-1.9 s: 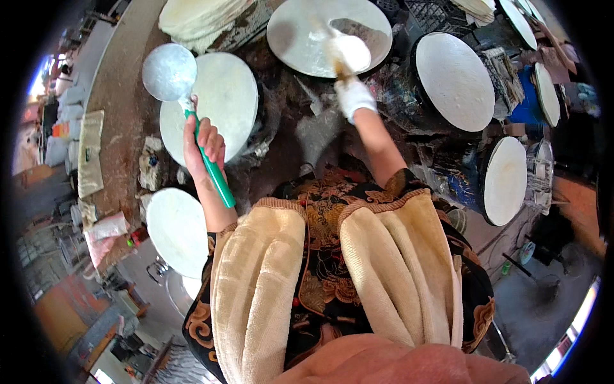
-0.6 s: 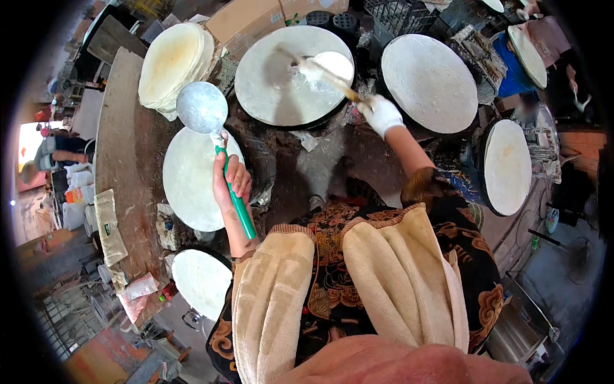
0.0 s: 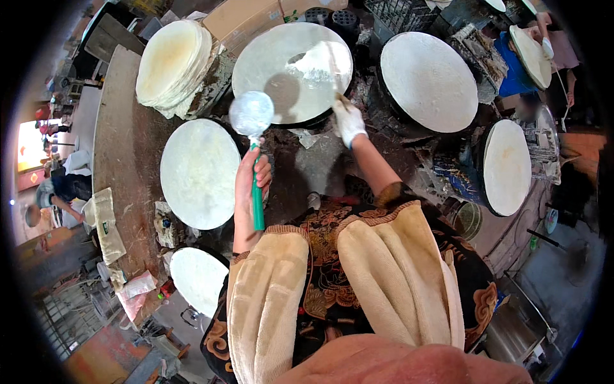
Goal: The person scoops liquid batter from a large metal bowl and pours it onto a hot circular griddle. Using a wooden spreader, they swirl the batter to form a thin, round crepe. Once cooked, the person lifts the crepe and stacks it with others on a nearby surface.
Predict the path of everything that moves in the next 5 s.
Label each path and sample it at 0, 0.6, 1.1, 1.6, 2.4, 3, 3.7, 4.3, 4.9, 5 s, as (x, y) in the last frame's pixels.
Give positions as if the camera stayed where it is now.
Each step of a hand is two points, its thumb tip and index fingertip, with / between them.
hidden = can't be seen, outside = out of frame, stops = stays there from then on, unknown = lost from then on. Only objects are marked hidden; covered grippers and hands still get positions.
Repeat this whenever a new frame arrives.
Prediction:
metal ladle with green handle: (254, 142) (269, 96) (278, 89) (262, 90) (297, 138) (367, 129) (354, 176) (306, 219) (234, 255) (231, 257)
long flat wooden spreader: (336, 77) (347, 72) (309, 91) (317, 84) (342, 127) (358, 150) (347, 186) (303, 227) (233, 263) (231, 266)
thin round crepe: (507, 167) (507, 167) (507, 167) (507, 167) (507, 167) (487, 161) (486, 166) (430, 171) (273, 150) (246, 127)
left hand: (260, 145)/(267, 138) (273, 92)/(275, 100) (280, 88)/(284, 92) (269, 91)/(268, 101) (295, 134)/(304, 138) (356, 143)/(363, 144) (354, 180)/(351, 193) (313, 223)/(313, 233) (244, 260)/(247, 264) (238, 257)/(241, 262)
right hand: (338, 102)/(339, 98) (348, 87)/(346, 84) (323, 123)/(327, 117) (338, 106)/(335, 101) (349, 159)/(348, 149) (449, 137)/(446, 136) (478, 133)/(475, 125) (472, 125)/(469, 111) (252, 83)/(255, 66) (207, 66)/(210, 52)

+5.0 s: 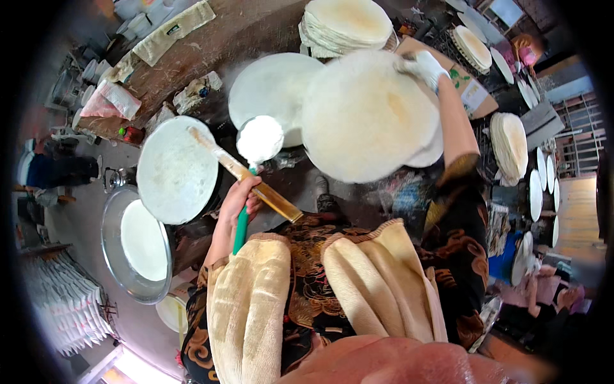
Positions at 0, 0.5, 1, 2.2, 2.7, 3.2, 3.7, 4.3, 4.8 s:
metal ladle with green handle: (253, 169) (259, 123) (258, 111) (402, 163) (426, 292) (443, 317) (455, 306) (466, 282) (463, 267)
long flat wooden spreader: (244, 175) (252, 134) (252, 120) (431, 231) (421, 303) (425, 333) (433, 327) (440, 310) (452, 300)
thin round crepe: (370, 116) outside (346, 18) stops
left hand: (260, 175)/(254, 181) (259, 134)/(257, 143) (260, 118)/(264, 116) (399, 167)/(406, 173) (426, 291)/(418, 290) (442, 320)/(438, 318) (455, 295)/(460, 306) (461, 272)/(470, 282) (453, 260)/(466, 265)
right hand: (400, 64)/(404, 59) outside (369, 42)/(366, 38) (400, 255)/(395, 246) (395, 323)/(389, 313) (402, 339)/(399, 332) (414, 325)/(409, 324) (424, 312)/(417, 310) (431, 315)/(426, 311)

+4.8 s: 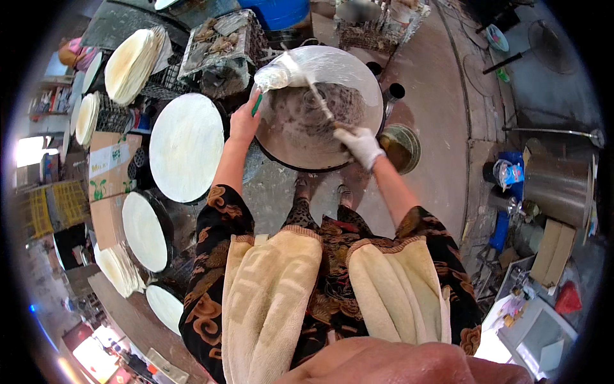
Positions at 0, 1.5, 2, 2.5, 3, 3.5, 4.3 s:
metal ladle with green handle: (263, 89) (294, 188) (205, 179) (199, 189) (199, 209) (175, 214) (151, 266)
long flat wooden spreader: (317, 94) (310, 109) (319, 89) (305, 120) (324, 128) (288, 166) (328, 130)
left hand: (256, 112)/(258, 89) (293, 205)/(289, 186) (225, 182)/(213, 174) (213, 191)/(203, 187) (202, 210)/(206, 212) (170, 219)/(172, 202) (152, 269)/(149, 254)
right hand: (340, 133)/(340, 132) (358, 89)/(356, 89) (373, 91)/(369, 90) (355, 96)/(352, 96) (379, 99)/(375, 97) (323, 199)/(324, 190) (353, 173)/(360, 164)

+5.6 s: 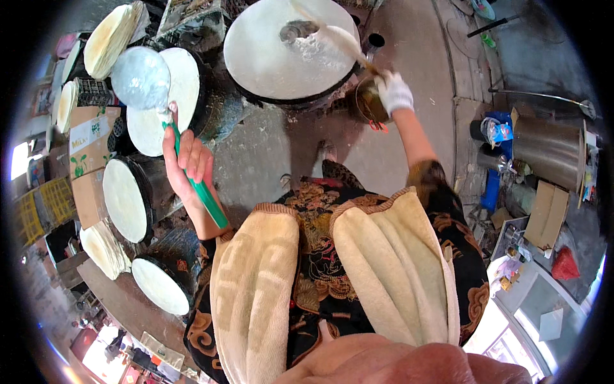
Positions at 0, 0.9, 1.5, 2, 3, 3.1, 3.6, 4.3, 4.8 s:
metal ladle with green handle: (168, 120) (228, 115) (249, 78) (268, 58) (196, 116) (199, 141) (204, 229) (244, 261) (234, 261)
long flat wooden spreader: (343, 43) (322, 49) (317, 44) (304, 54) (269, 96) (266, 110) (198, 239) (247, 268) (237, 269)
left hand: (166, 131)/(173, 107) (227, 115)/(235, 116) (252, 76)/(252, 85) (276, 59)/(276, 62) (199, 111)/(203, 113) (202, 138)/(205, 143) (211, 230)/(213, 231) (249, 259)/(253, 264) (239, 261)/(245, 267)
right hand: (374, 76)/(377, 70) (335, 88)/(333, 83) (344, 70)/(342, 63) (324, 92)/(323, 86) (303, 131)/(308, 115) (299, 138)/(302, 123) (220, 218)/(224, 215) (217, 128)/(218, 127) (222, 129)/(222, 126)

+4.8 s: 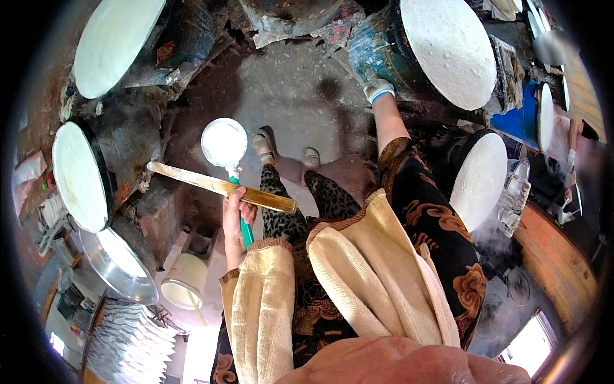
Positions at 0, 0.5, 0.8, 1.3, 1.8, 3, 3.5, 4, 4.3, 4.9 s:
metal ladle with green handle: (233, 176) (243, 136) (234, 121) (256, 106) (238, 130) (230, 128) (220, 141) (179, 198) (154, 203) (98, 220)
long flat wooden spreader: (222, 186) (222, 146) (214, 132) (237, 121) (221, 146) (212, 147) (208, 158) (159, 212) (144, 217) (105, 239)
thin round crepe: (447, 51) (447, 51) (447, 51) (447, 51) (422, 42) (459, 65) (497, 56) (507, 41) outside hidden
left hand: (240, 186)/(238, 201) (249, 158)/(242, 168) (241, 140)/(234, 152) (248, 128)/(239, 155) (245, 136)/(234, 167) (236, 141)/(236, 152) (234, 155)/(240, 151) (199, 204)/(201, 217) (172, 212)/(177, 193) (109, 221)/(119, 234)
right hand: (373, 78)/(375, 76) (408, 111)/(405, 111) (464, 103)/(469, 101) (455, 102)/(470, 101) (463, 94)/(471, 88) (507, 83)/(500, 85) (543, 60)/(537, 58) unknown

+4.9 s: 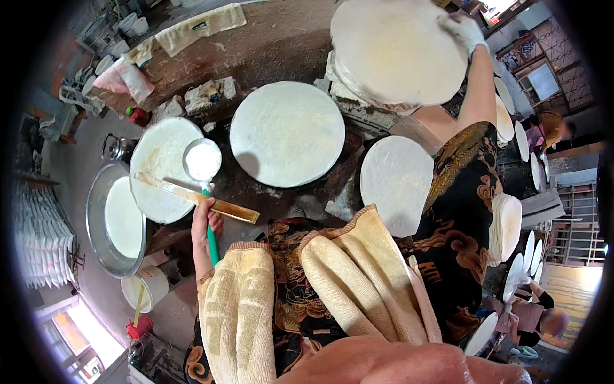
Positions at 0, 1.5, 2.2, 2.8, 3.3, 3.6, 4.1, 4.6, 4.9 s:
metal ladle with green handle: (206, 188) (190, 185) (153, 177) (156, 197) (157, 199) (160, 198) (150, 204) (100, 223) (102, 229)
long flat wooden spreader: (198, 198) (179, 189) (177, 168) (180, 179) (183, 178) (175, 169) (152, 175) (176, 175) (180, 179)
thin round crepe: (399, 50) (365, 59) stops
left hand: (212, 196)/(209, 207) (198, 190)/(196, 195) (156, 175)/(158, 175) (160, 192)/(162, 193) (161, 195)/(164, 196) (162, 196)/(165, 197) (151, 198)/(155, 212) (99, 219)/(101, 212) (103, 228)/(106, 229)
right hand: (443, 21)/(446, 20) (267, 133)/(264, 122) (204, 188)/(206, 176) (212, 196)/(210, 182) (216, 196)/(215, 182) (204, 189)/(203, 177) (186, 194)/(190, 184) (209, 193)/(211, 181) (212, 194)/(213, 182)

